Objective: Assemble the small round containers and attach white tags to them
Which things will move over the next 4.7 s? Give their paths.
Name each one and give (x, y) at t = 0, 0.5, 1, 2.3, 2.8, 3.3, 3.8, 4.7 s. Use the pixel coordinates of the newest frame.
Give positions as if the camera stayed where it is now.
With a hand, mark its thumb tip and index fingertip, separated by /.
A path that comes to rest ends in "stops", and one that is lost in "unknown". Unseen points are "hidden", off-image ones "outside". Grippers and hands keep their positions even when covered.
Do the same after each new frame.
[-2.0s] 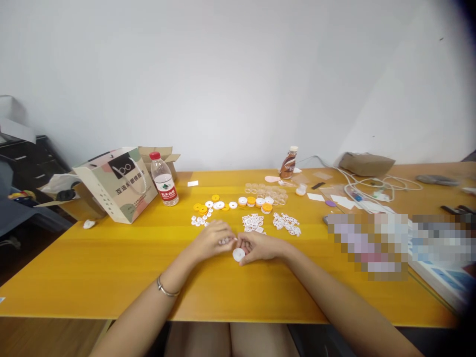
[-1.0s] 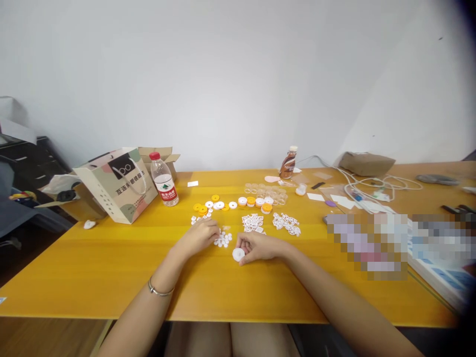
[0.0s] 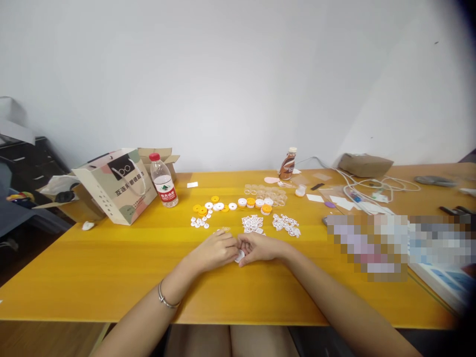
white round lid with center hole: (239, 256) (240, 256) (239, 255) (238, 255) (239, 241) (231, 225) (235, 223) (239, 202)
left hand: (241, 257)/(235, 256) (241, 255)/(235, 255) (230, 236)/(230, 237) (226, 229)/(226, 231) (231, 235)/(237, 236) (227, 230)/(229, 229) (228, 228)/(230, 220) (237, 254)/(241, 257)
right hand: (241, 267)/(241, 252) (242, 267)/(241, 252) (242, 268)/(240, 251) (242, 266)/(239, 251) (241, 249)/(238, 240) (240, 229)/(238, 220) (240, 226)/(238, 227) (237, 204)/(237, 205)

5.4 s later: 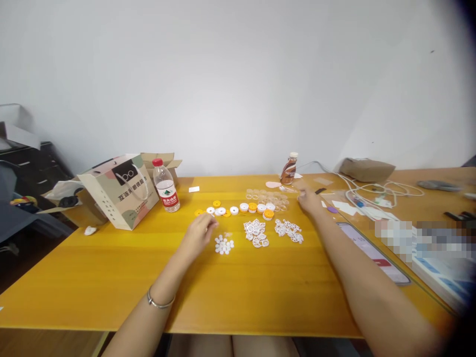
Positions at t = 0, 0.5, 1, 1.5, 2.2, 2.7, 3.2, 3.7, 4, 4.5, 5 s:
small clear plastic cup: (301, 197) (299, 196) (247, 238) (245, 245) (244, 245) (245, 247) (244, 245) (298, 208) (292, 209) (288, 212) (288, 212)
left hand: (216, 224)/(216, 228) (204, 229)/(202, 229) (244, 252)/(237, 249) (240, 258)/(239, 259) (239, 256)/(237, 253) (239, 259)/(239, 255) (239, 256)/(239, 253) (240, 256)/(240, 253) (241, 256)/(240, 254) (240, 254)/(235, 250) (243, 257)/(238, 257)
right hand: (301, 198)/(301, 191) (282, 194)/(295, 198) (236, 239)/(245, 238) (242, 251)/(240, 241) (241, 247)/(240, 239) (240, 250)/(239, 240) (241, 249)/(241, 243) (293, 207)/(299, 205) (288, 211)/(295, 205) (239, 247)/(247, 249) (239, 246)/(245, 254)

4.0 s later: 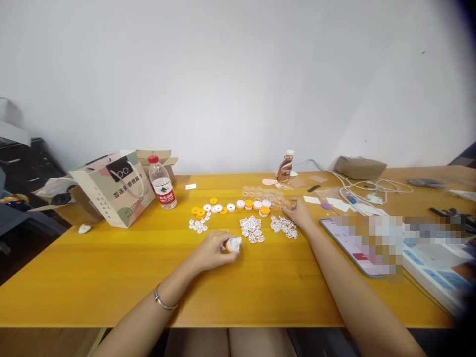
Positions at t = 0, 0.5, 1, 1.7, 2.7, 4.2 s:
white round container lid: (233, 244) (231, 242) (233, 247) (239, 256) (242, 260) (242, 260)
orange round container base: (228, 246) (227, 245) (230, 250) (239, 261) hidden hidden
small white tags: hidden hidden hidden (249, 226) (237, 233) (236, 237)
left hand: (236, 251)/(236, 249) (235, 249)/(231, 245) (238, 252)/(233, 252) (244, 267)/(248, 254) (236, 237)/(237, 231) (232, 237)/(231, 237)
right hand: (283, 207)/(290, 201) (234, 242)/(242, 244) (234, 241)/(240, 249) (247, 218)/(250, 227) (238, 236)/(232, 234) (237, 235)/(238, 237)

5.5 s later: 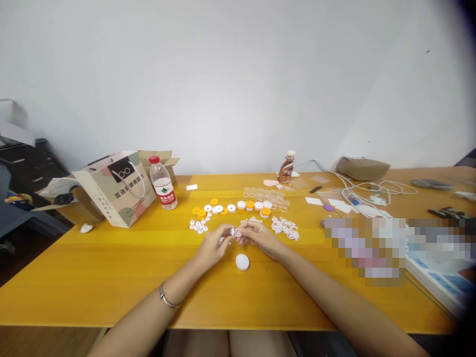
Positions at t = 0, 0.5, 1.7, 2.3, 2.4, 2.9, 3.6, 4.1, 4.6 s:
right hand: (240, 229)/(239, 232) (245, 222)/(249, 225) (232, 240)/(236, 237) (238, 234)/(235, 232) (238, 233)/(235, 232) (240, 234)/(240, 236) (239, 232)/(239, 234) (236, 236)/(241, 234) (246, 220)/(249, 222)

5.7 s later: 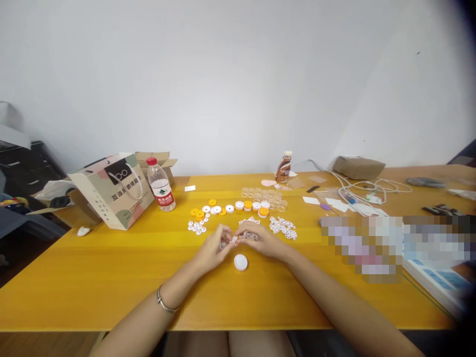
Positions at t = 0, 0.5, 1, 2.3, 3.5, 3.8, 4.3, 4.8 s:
white round container lid: (240, 261) (240, 261) (240, 262) (267, 206) (271, 209) stops
small white tags: (235, 239) (269, 215) (272, 220) hidden hidden hidden hidden hidden
left hand: (234, 244)/(232, 235) (237, 248)/(237, 238) (241, 281)/(243, 258) (239, 271)/(239, 257) (243, 268)/(243, 258) (240, 261)/(242, 260) (239, 261)/(240, 263) (236, 261)/(234, 259)
right hand: (240, 242)/(234, 238) (268, 210)/(266, 212) (277, 217)/(275, 221) (265, 209)/(266, 204) (268, 205)/(268, 212) (243, 249)/(249, 243) (240, 272)/(241, 257) (244, 267)/(238, 258)

